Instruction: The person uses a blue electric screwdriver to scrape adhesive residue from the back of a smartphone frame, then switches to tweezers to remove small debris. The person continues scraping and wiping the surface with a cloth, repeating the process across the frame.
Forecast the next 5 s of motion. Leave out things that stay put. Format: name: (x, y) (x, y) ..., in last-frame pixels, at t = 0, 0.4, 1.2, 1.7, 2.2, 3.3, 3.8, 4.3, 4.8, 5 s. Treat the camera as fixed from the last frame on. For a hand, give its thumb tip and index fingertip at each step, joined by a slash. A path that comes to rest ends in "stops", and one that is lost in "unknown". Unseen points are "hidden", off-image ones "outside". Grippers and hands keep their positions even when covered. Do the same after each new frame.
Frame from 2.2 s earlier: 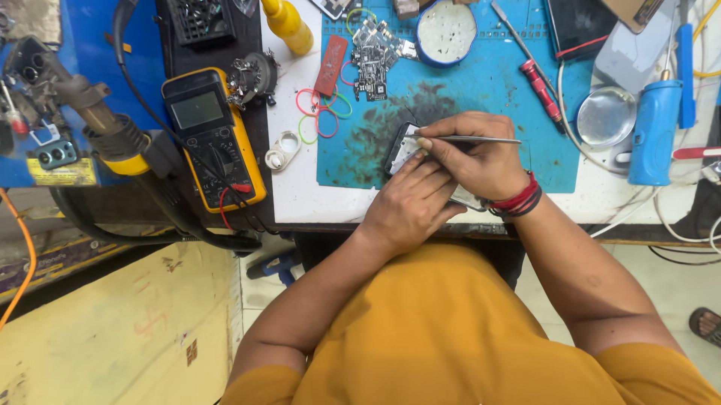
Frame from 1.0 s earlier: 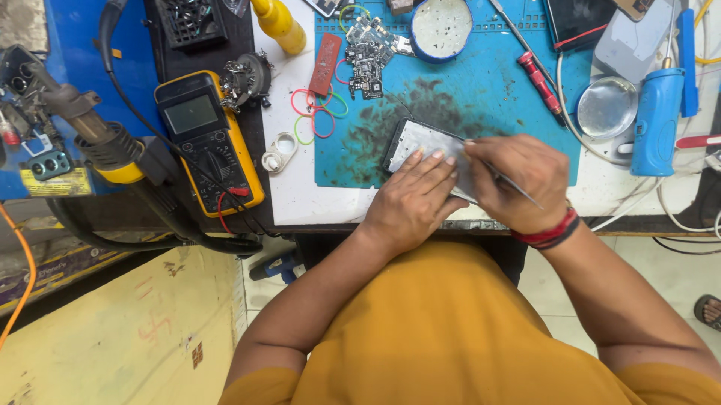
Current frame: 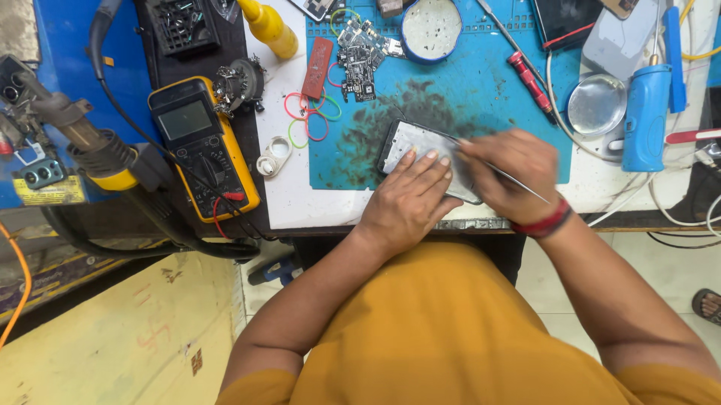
smartphone frame: (431, 162) (429, 160) (434, 160) (435, 163) (434, 163) (433, 162) (441, 164) (451, 167) (457, 172) (437, 166)
metal tweezers: (504, 173) (460, 150) (513, 177) (484, 156) (465, 142) (450, 132) (518, 199) (495, 97) (500, 101) (500, 101)
blue electric screwdriver: (646, 118) (646, 118) (646, 118) (646, 118) (646, 118) (646, 118) (646, 118) (646, 118) (662, 122) (650, 163)
left hand: (459, 202)/(449, 170) (457, 203)/(450, 172) (458, 201)/(449, 169) (457, 203)/(448, 175) (458, 204)/(449, 176) (456, 204)/(449, 175) (452, 209)/(449, 169) (457, 204)/(475, 127) (464, 191)/(447, 171) (444, 145)/(442, 115)
right hand: (470, 154)/(463, 144) (430, 136)/(423, 127) (477, 159)/(469, 149) (449, 144)/(443, 135) (440, 138)/(435, 129) (425, 131)/(422, 121) (480, 204)/(480, 189) (522, 121)/(541, 109) (638, 136)/(692, 114) (651, 162)/(665, 137)

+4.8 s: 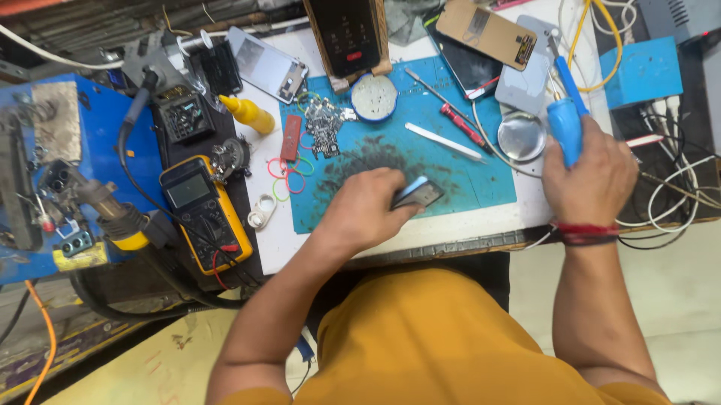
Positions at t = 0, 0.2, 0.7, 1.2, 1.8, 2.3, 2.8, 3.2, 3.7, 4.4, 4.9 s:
smartphone frame: (406, 196) (384, 192) (358, 182) (359, 175) (354, 164) (332, 166) (327, 164) (311, 183) (332, 147) (354, 164) (354, 167)
blue electric screwdriver: (567, 133) (565, 166) (457, 222) (449, 222) (433, 244) (426, 247) (429, 249) (406, 247) (436, 223) (416, 226) (415, 232)
left hand: (414, 211)/(398, 196) (384, 173)/(381, 152) (337, 168)/(351, 141) (322, 172)/(364, 135) (276, 160)/(363, 125) (257, 168)/(336, 127) (256, 174)/(327, 129) (239, 203)/(305, 151) (262, 154)/(331, 114) (289, 155)/(361, 120) (288, 167)/(357, 134)
right hand: (553, 147)/(586, 123) (562, 164)/(571, 144) (445, 227)/(436, 204) (427, 235)/(437, 203) (420, 255)/(434, 227) (416, 260)/(426, 231) (418, 261)/(429, 234) (399, 264)/(402, 232) (422, 235)/(431, 206) (403, 239)/(413, 207) (403, 247)/(413, 217)

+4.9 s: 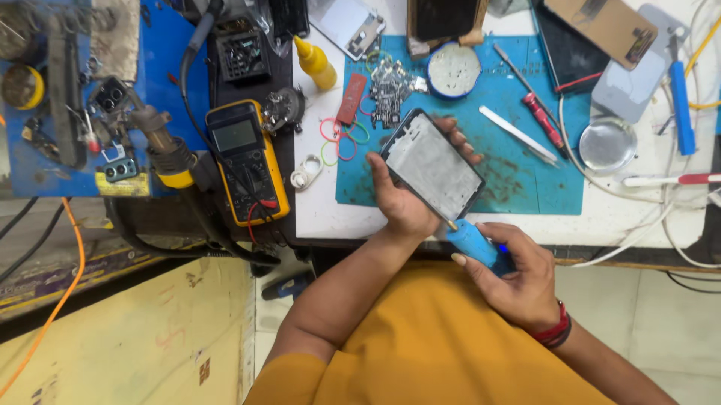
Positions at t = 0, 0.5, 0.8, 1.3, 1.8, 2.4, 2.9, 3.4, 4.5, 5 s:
smartphone frame: (433, 168) (428, 174) (428, 171) (415, 164) (421, 164) (429, 163) (438, 173) (467, 165) (461, 155) (461, 157)
blue electric screwdriver: (479, 247) (471, 250) (468, 249) (470, 252) (469, 252) (467, 254) (481, 272) (509, 270) (516, 279) (508, 275)
left hand: (360, 155)/(443, 131) (361, 165)/(441, 132) (362, 166)/(436, 132) (359, 171)/(417, 122) (366, 172)/(426, 125) (379, 184)/(429, 119) (423, 209)/(424, 131) (482, 213)/(439, 145) (469, 199)/(431, 150) (471, 201)/(435, 155)
right hand: (462, 260)/(481, 231) (454, 262)/(472, 232) (451, 261)/(468, 232) (454, 264)/(470, 236) (453, 266)/(468, 236) (453, 272)/(463, 241) (476, 286)/(471, 254) (497, 283)/(504, 248) (498, 289)/(516, 260) (489, 286)/(507, 257)

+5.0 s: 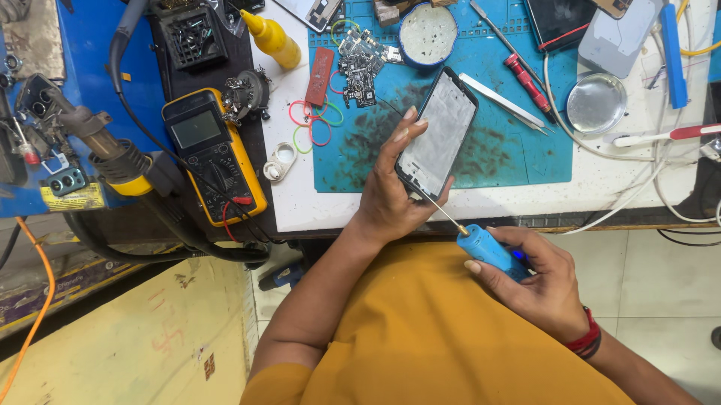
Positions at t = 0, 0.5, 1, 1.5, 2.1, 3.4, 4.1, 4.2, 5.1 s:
smartphone frame: (437, 135) (437, 136) (437, 132) (432, 129) (429, 130) (383, 138) stops
blue electric screwdriver: (493, 254) (489, 254) (483, 252) (479, 254) (516, 214) (482, 239) (473, 234) (472, 233) (463, 231)
left hand: (451, 180)/(408, 136) (452, 180)/(409, 137) (452, 176)/(403, 136) (446, 174)/(393, 138) (442, 180)/(378, 131) (285, 138)/(352, 76) (282, 143)/(347, 77) stops
right hand: (475, 267)/(491, 235) (470, 266)/(486, 234) (467, 266)/(479, 236) (465, 267)/(474, 237) (495, 218)/(518, 195) (461, 248)/(477, 221) (453, 246)/(468, 217) (451, 244)/(466, 216) (442, 242)/(457, 213)

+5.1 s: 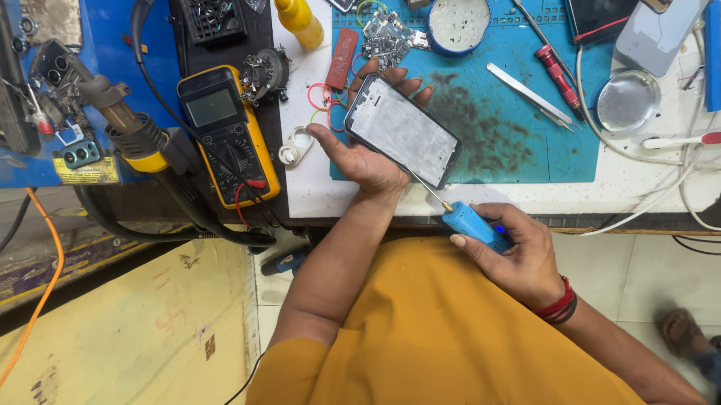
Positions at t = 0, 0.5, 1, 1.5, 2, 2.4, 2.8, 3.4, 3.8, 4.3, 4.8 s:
smartphone frame: (402, 132) (401, 133) (414, 129) (441, 120) (482, 203) (482, 196) (483, 191) (477, 211) (463, 208) (495, 238) (497, 227)
blue electric screwdriver: (478, 230) (472, 229) (486, 188) (585, 96) stops
left hand: (302, 130)/(373, 67) (304, 133)/(373, 70) (319, 120)/(384, 61) (376, 72)/(398, 30) (456, 121)/(513, 134) (445, 123)/(507, 127) (445, 123)/(503, 122) (444, 148)/(489, 140) (434, 148)/(478, 141) (462, 165)/(527, 176) (469, 162)/(536, 178)
right hand: (457, 240)/(474, 211) (455, 239)/(470, 212) (474, 200)/(496, 172) outside (535, 237)/(585, 164) (479, 292)/(496, 223) (503, 244)/(509, 225) (487, 223)/(491, 194) (476, 224)/(478, 196) (687, 296)/outside (704, 352)/(719, 358)

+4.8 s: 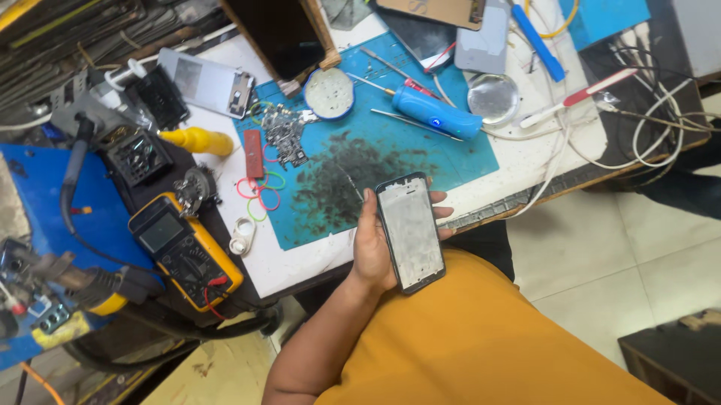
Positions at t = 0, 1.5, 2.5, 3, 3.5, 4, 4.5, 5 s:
smartphone frame: (410, 233) (399, 211) (406, 213) (406, 212) (402, 212) (397, 210) (390, 207) (391, 206)
small grey cloth piece: hidden (406, 138) (377, 181) (377, 173) (379, 190) (383, 212) (380, 229) (367, 171)
left hand: (363, 190)/(426, 180) (356, 181)/(413, 172) (367, 185)/(405, 176) (371, 188)/(408, 179) (364, 185)/(404, 176) (360, 187)/(403, 175) (350, 184)/(399, 172) (354, 186)/(389, 171)
right hand: (673, 268)/(687, 269) (428, 153)/(415, 135) (385, 183)/(378, 173) (389, 185)/(379, 176) (393, 210)/(380, 200) (397, 232)/(380, 223) (395, 244)/(378, 233) (381, 179)/(369, 172)

